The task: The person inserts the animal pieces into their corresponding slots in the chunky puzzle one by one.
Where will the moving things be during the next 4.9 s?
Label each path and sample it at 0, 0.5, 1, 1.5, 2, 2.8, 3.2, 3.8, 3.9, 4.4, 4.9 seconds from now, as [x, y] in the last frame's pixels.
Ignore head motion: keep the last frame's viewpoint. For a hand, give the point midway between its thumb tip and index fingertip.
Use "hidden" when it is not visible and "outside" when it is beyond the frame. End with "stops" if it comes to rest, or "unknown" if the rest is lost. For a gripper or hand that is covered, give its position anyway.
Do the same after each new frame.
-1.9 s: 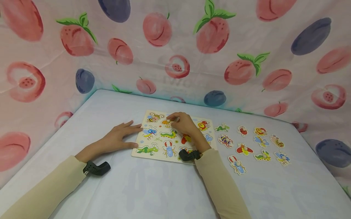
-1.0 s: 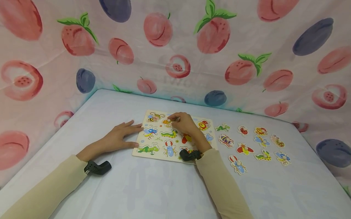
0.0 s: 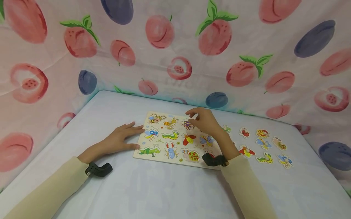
right hand: [188, 117] [212, 113] [225, 116] [237, 121] [230, 136] [227, 142] stops

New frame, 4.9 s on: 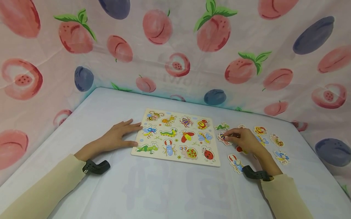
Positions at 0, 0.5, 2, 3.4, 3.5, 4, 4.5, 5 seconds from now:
purple striped spider puzzle piece: [224, 139] [225, 135] [198, 117] [187, 117] [186, 118] [185, 120] stops
right hand: [225, 138] [225, 134] [199, 116] [188, 116] [188, 116] [187, 118] stops

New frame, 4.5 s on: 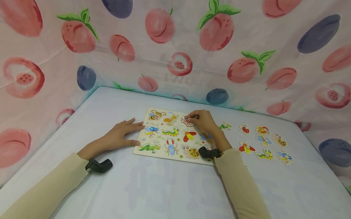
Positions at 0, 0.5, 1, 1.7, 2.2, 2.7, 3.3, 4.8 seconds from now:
right hand: [188, 118] [188, 119] [188, 119] [188, 120] [188, 120] [187, 121] [187, 123] [197, 113]

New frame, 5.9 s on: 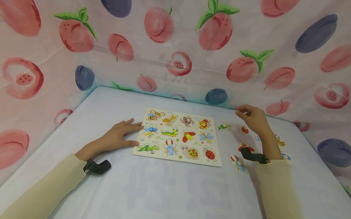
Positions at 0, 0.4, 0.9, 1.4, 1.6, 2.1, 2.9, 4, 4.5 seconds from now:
yellow and red bug puzzle piece: [261, 129] [261, 129] [261, 129] [261, 129] [261, 129] [261, 130] [260, 129] [258, 121] [253, 115]
right hand: [236, 111] [246, 113] [257, 117] [265, 122] [265, 124] [264, 129] [264, 128] [261, 118] [256, 113]

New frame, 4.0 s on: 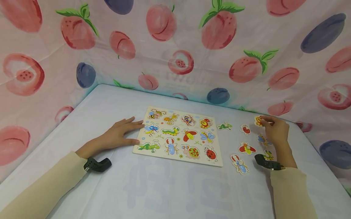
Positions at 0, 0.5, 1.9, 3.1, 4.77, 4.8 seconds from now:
yellow and red bug puzzle piece: [260, 121] [255, 116] [241, 114] [227, 112] [211, 115] [210, 115]
right hand: [263, 118] [258, 113] [242, 112] [228, 109] [212, 113] [211, 113]

